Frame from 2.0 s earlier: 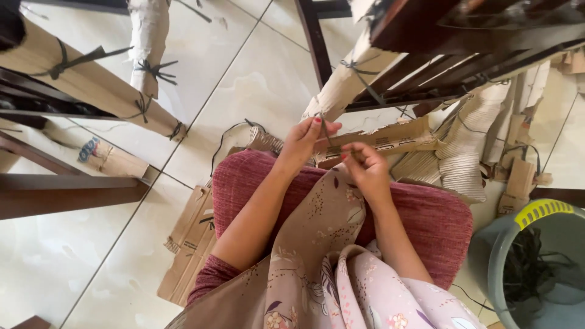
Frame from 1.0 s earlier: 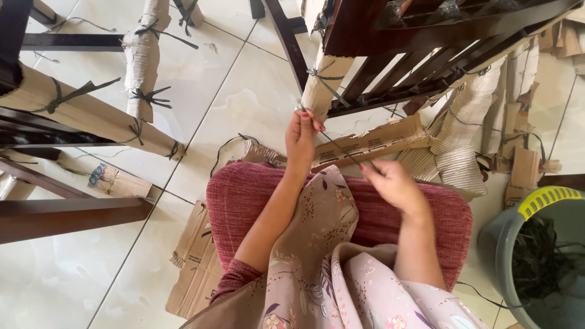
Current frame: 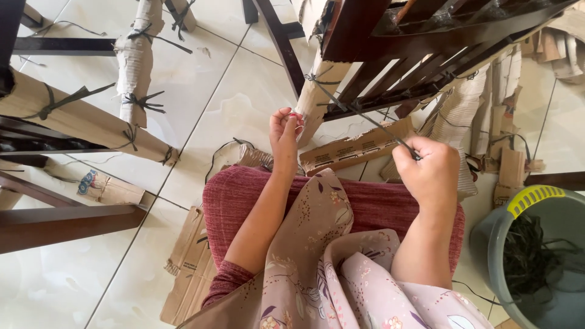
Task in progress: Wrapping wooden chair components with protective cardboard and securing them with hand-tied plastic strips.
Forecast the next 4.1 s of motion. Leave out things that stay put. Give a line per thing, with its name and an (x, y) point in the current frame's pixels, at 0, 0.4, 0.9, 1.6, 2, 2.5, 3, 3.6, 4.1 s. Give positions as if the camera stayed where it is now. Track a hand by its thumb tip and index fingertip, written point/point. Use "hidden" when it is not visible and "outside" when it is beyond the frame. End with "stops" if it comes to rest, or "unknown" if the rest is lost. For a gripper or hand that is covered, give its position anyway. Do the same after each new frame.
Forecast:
dark plastic tying strip: (379, 126) (377, 125) (356, 113) (334, 94) (298, 104) (316, 134) (311, 126) (303, 119) (303, 117)
left hand: (295, 117)/(289, 110) (296, 118)/(289, 110) (285, 97)/(280, 76) (294, 86)/(296, 86) (273, 120)/(277, 124) (308, 134)/(313, 133) (310, 127)/(311, 122) (298, 109)/(294, 102) (292, 110)/(296, 112)
right hand: (403, 148)/(402, 163) (398, 145)/(398, 159) (357, 111)/(354, 117) (349, 104)/(342, 100) (335, 121)/(332, 120) (309, 155)/(307, 153) (310, 128)/(310, 119) (314, 128)/(310, 127) (310, 125)/(311, 125)

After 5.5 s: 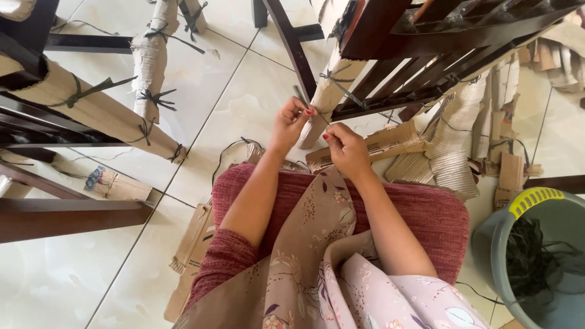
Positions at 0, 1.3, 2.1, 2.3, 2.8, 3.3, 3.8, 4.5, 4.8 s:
dark plastic tying strip: (227, 147) (227, 147) (227, 147) (227, 147) (227, 147) (227, 147) (217, 145) (281, 131) (297, 142)
left hand: (316, 109)/(313, 111) (310, 112)/(308, 115) (307, 114)/(290, 96) (304, 113)/(292, 100) (299, 99)/(284, 97) (309, 189)/(308, 193) (306, 184)/(306, 191) (302, 155)/(290, 151) (295, 138)/(303, 142)
right hand: (324, 134)/(328, 141) (310, 111)/(312, 108) (314, 112)/(312, 113) (312, 114)/(310, 115) (323, 125)/(325, 124) (286, 158)/(283, 155) (254, 140)/(256, 138) (298, 141)/(300, 138) (319, 164)/(314, 158)

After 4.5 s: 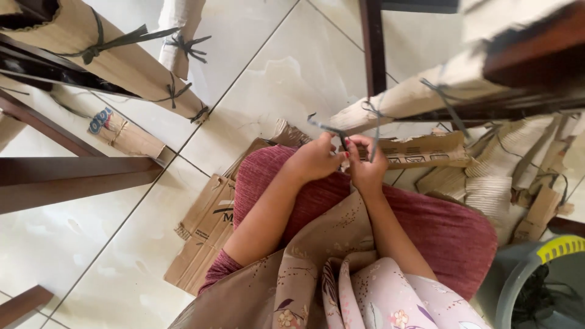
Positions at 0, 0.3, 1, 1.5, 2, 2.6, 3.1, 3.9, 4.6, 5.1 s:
dark plastic tying strip: (336, 133) (360, 157) (368, 152) (365, 178) (404, 142) (349, 111) (347, 113) (356, 164) (353, 148) (352, 138)
left hand: (349, 159)/(332, 148) (351, 144)/(356, 148) (362, 150)/(357, 149) (336, 125)/(336, 124) (324, 118)/(324, 108) (331, 113)/(339, 105) (321, 111)/(321, 111) (348, 154)/(346, 158) (344, 145)/(348, 142) (341, 131)/(346, 114)
right hand: (348, 142)/(351, 140) (368, 177)/(365, 170) (371, 184)/(370, 153) (402, 178)/(402, 174) (404, 150)/(400, 145) (380, 133)/(374, 129) (379, 131)/(375, 139) (351, 163)/(351, 158) (349, 147)/(354, 143) (349, 150)/(345, 146)

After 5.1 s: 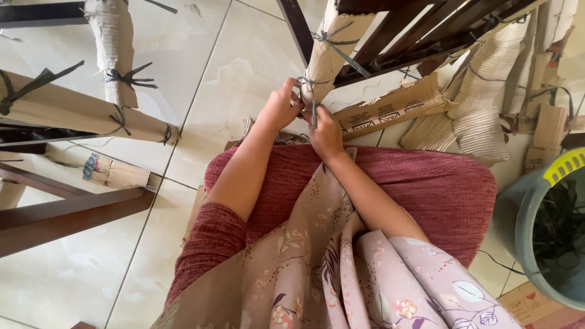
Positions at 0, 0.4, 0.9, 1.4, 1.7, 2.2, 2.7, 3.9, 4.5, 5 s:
left hand: (299, 104)/(297, 86) (305, 117)/(304, 113) (291, 101)/(285, 106) (299, 85)/(299, 91) (291, 81)/(291, 86) (303, 108)/(302, 105) (305, 108)/(304, 106) (306, 109)/(302, 104) (304, 108)/(301, 104) (298, 107)/(299, 105)
right hand: (310, 120)/(304, 117) (311, 121)/(308, 119) (309, 119)/(307, 116) (313, 119)/(304, 124) (326, 119)/(318, 119) (326, 120)/(314, 117) (321, 118)/(312, 118) (306, 113)/(309, 109) (307, 105)/(310, 104) (301, 102)/(305, 107)

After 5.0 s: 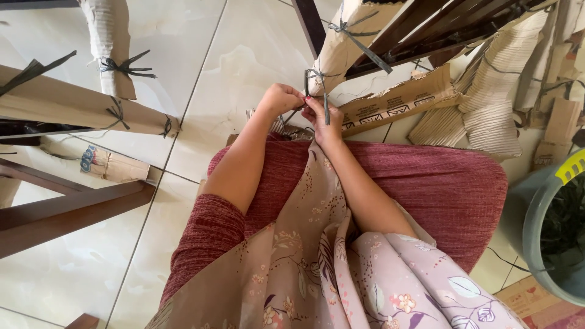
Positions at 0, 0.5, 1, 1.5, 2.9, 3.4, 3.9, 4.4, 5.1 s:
dark wooden chair partly wrapped in cardboard: (409, 22) (409, 22) (409, 22) (409, 22) (409, 22) (409, 22) (409, 22) (409, 22) outside
long brown printed cardboard strip: (393, 101) (393, 101) (393, 101) (393, 101) (393, 101) (393, 101) (395, 103) (375, 128) (305, 131)
left hand: (302, 101)/(303, 99) (298, 98)/(301, 94) (305, 96)/(302, 97) (304, 97)/(306, 106) (301, 86)/(301, 89) (302, 86)/(303, 88) (301, 100)/(297, 91) (320, 101)/(314, 79) (313, 88)/(309, 75)
right hand: (305, 96)/(309, 101) (304, 95)/(313, 97) (308, 98)/(307, 100) (309, 102)/(304, 107) (316, 118)/(316, 120) (312, 114)/(310, 124) (342, 137)/(338, 122) (345, 146)/(333, 139) (327, 85)/(347, 64)

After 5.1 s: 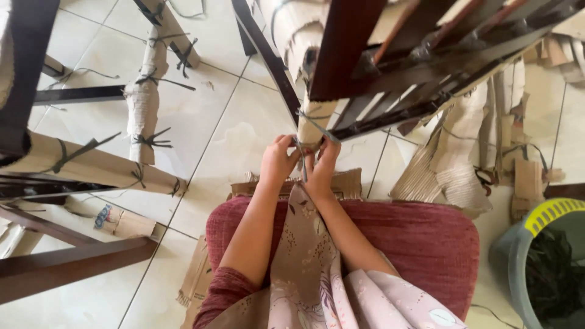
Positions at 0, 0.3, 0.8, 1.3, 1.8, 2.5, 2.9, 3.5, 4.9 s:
dark wooden chair partly wrapped in cardboard: (379, 64) (370, 64) (418, 63) (458, 65) (425, 66) (397, 76) (366, 75) (326, 71) (326, 71)
ribbed beige cardboard piece: (416, 178) (416, 178) (416, 178) (416, 178) (416, 178) (416, 178) (416, 178) (416, 178) (428, 176)
left hand: (302, 150)/(299, 140) (297, 145)/(296, 147) (346, 167)/(344, 173) (414, 189)/(414, 185) (338, 96)/(330, 79) (313, 141)/(306, 128) (305, 146)/(296, 134) (350, 176)/(338, 141) (417, 191)/(422, 180)
right hand: (311, 147)/(324, 131) (292, 134)/(320, 120) (350, 148)/(370, 147) (430, 169)/(463, 169) (380, 141)/(398, 123) (374, 156)/(374, 145) (369, 151)/(364, 142) (364, 149)/(364, 133) (466, 188)/(473, 175)

